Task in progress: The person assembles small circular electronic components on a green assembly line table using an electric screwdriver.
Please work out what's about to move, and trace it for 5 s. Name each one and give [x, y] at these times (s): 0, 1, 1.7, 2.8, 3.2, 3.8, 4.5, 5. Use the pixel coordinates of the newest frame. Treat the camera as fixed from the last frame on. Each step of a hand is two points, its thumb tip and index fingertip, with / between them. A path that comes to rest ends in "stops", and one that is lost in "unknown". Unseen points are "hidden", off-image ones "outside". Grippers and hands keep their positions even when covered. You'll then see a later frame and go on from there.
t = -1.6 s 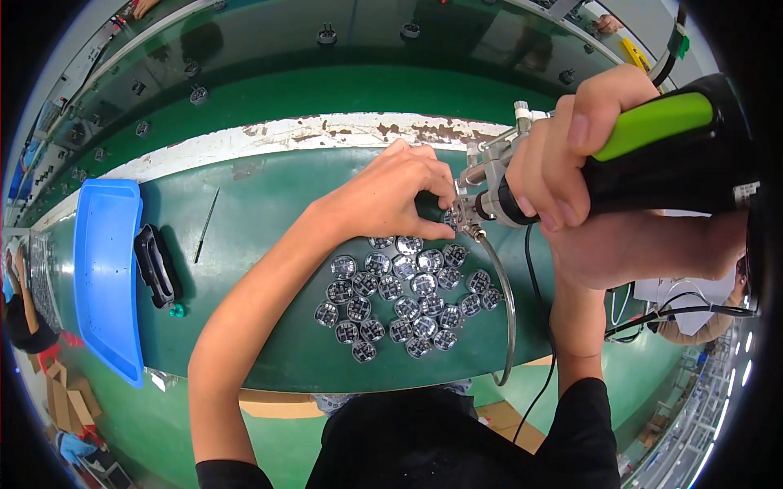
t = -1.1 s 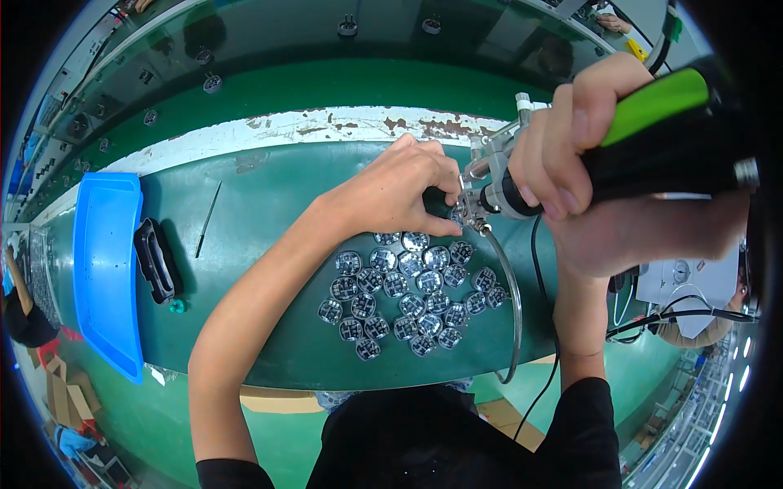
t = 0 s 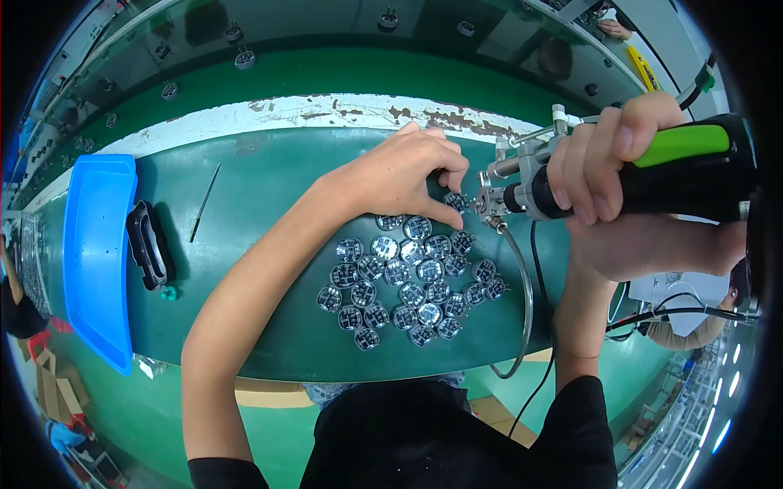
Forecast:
black and green electric screwdriver: [618, 181] [679, 180] [639, 179] [633, 210] [612, 171] [607, 167] [659, 192] [664, 179]
small round electronic component: [456, 203] [409, 248] stops
small round electronic component: [245, 59] [270, 52] [466, 197] [456, 191] [455, 191] [456, 191] [407, 213] [407, 213]
small round electronic component: [169, 90] [169, 90] [169, 90] [169, 90] [169, 90] [169, 90] [321, 99] [456, 139]
left hand: [452, 224]/[441, 189] [286, 55]/[256, 44] [448, 219]/[452, 188] [451, 217]/[447, 182] [451, 217]/[447, 183] [452, 216]/[448, 182] [354, 112]/[350, 78] [436, 153]/[435, 123]

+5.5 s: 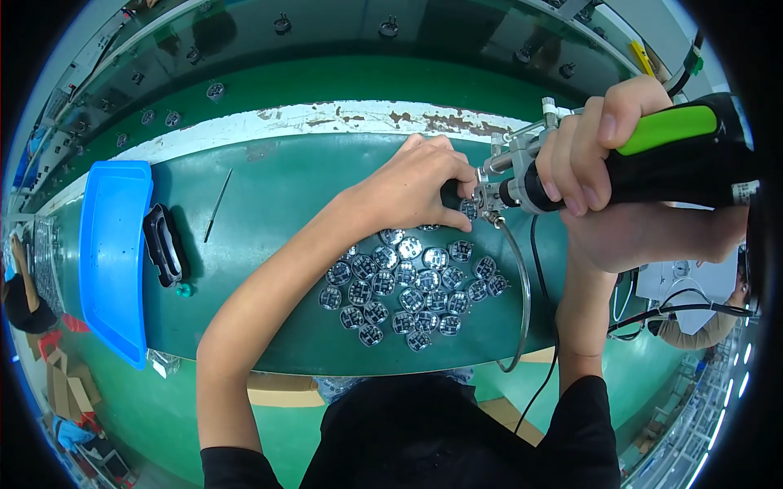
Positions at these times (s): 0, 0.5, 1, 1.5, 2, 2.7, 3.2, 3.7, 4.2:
black and green electric screwdriver: [612, 165] [596, 160] [626, 213] [582, 155] [575, 150] [657, 190] [659, 183] [586, 146] [565, 136]
small round electronic component: [469, 208] [467, 206] [438, 196] [440, 194] [441, 192] [428, 235] stops
small round electronic component: [215, 92] [215, 92] [215, 92] [215, 92] [215, 92] [215, 92] [469, 175] [457, 195] [454, 193]
left hand: [462, 229]/[458, 198] [465, 229]/[458, 196] [444, 216]/[426, 177] [447, 215]/[429, 178] [448, 217]/[429, 178] [313, 75]/[284, 57] [446, 182]/[445, 154] [454, 220]/[453, 187] [460, 221]/[447, 181]

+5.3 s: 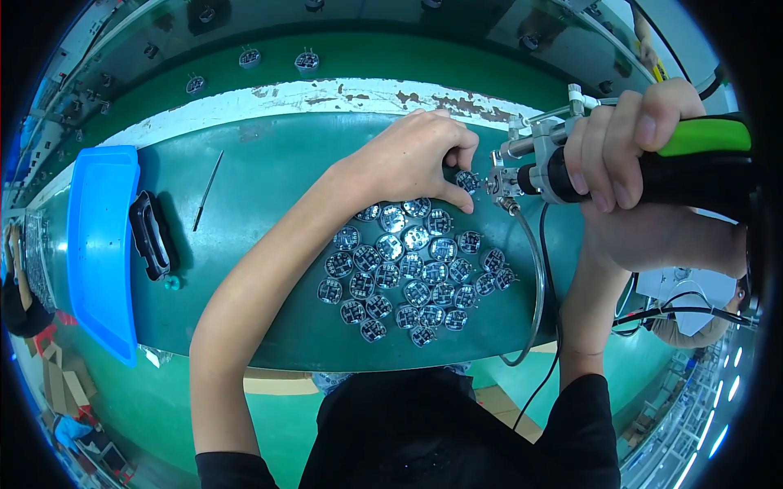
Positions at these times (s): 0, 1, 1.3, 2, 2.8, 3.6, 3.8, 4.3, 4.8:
black and green electric screwdriver: [624, 169] [684, 201] [679, 189] [618, 162] [658, 231] [622, 201] [624, 199] [659, 220] [691, 236]
small round electronic component: [466, 182] [453, 227] stops
small round electronic component: [307, 61] [345, 61] [457, 134] [467, 188] [465, 194] [463, 190] [464, 190] [464, 194] [480, 224]
left hand: [461, 208]/[451, 167] [355, 63]/[330, 53] [448, 144]/[444, 119] [457, 204]/[452, 179] [456, 213]/[451, 178] [455, 213]/[451, 178] [455, 213]/[450, 179] [451, 214]/[457, 180] [348, 64]/[312, 50]

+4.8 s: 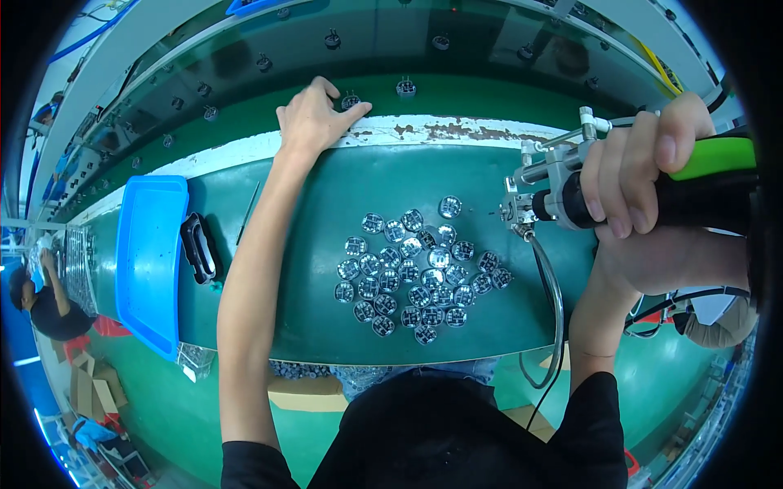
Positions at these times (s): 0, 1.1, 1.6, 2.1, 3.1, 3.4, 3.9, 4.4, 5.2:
black and green electric screwdriver: [636, 192] [537, 149] [560, 159] [545, 171] [539, 162] [581, 178] [563, 170] [636, 190] [619, 174]
small round electronic component: [351, 103] [462, 203] [459, 203] [460, 200] [453, 199] [457, 199] [455, 198] [444, 201] [434, 224]
small round electronic component: [210, 114] [210, 114] [210, 114] [210, 114] [210, 114] [210, 114] [210, 114] [210, 114] [444, 152]
left hand: [358, 105]/[328, 95] [453, 224]/[441, 195] [455, 222]/[447, 194] [454, 222]/[451, 194] [453, 222]/[450, 195] [457, 222]/[454, 194] [457, 223]/[453, 195] [447, 219]/[450, 187] [454, 173]/[455, 148]

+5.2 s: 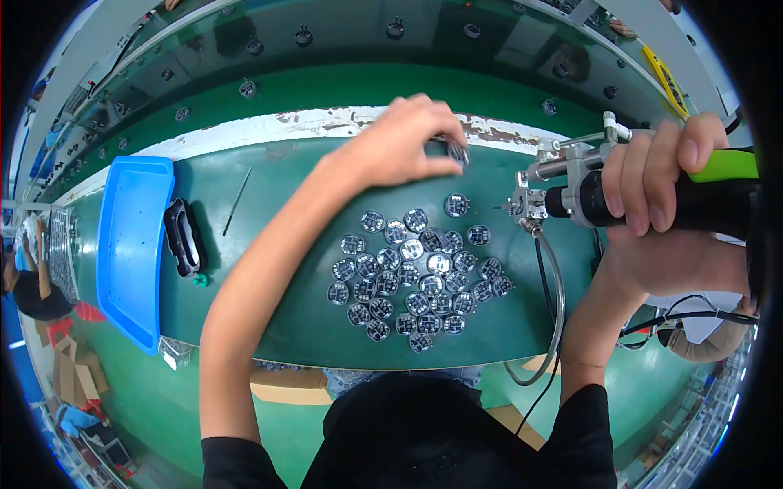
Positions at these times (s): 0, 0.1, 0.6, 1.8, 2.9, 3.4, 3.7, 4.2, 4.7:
black and green electric screwdriver: [642, 198] [626, 192] [548, 151] [589, 183] [644, 197] [651, 179] [609, 167] [566, 148] [552, 125]
small round electronic component: [456, 152] [466, 196] [464, 197] [457, 195] [429, 212] stops
small round electronic component: [248, 89] [248, 89] [248, 89] [248, 89] [248, 89] [389, 96] [467, 192] [455, 188] [453, 190]
left hand: [454, 171]/[457, 146] [455, 215]/[461, 189] [460, 219]/[452, 185] [455, 219]/[453, 187] [398, 150]/[406, 108] [394, 111]/[388, 90] [463, 220]/[466, 191] [464, 222]/[453, 190] [464, 219]/[457, 186]
right hand: [745, 323]/[696, 168] [746, 316]/[674, 136] [741, 267]/[557, 49] [737, 299]/[632, 132] unknown

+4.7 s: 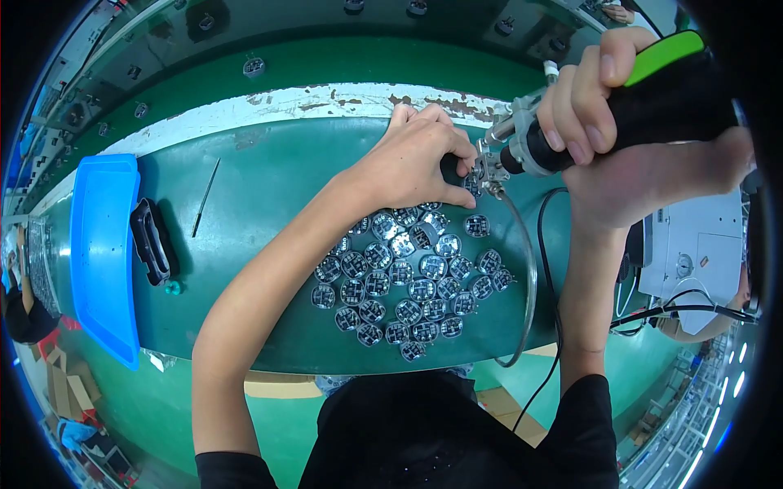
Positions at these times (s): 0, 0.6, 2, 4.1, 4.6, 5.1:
black and green electric screwdriver: [606, 120] [628, 192] hidden hidden hidden [673, 224]
small round electronic component: [473, 183] [474, 186] [473, 184] [475, 185] [474, 185] [457, 195]
left hand: [463, 207]/[456, 170] [465, 209]/[468, 178] [466, 209]/[469, 178] [468, 209]/[469, 177] [469, 209]/[469, 177] [463, 145]/[454, 113]

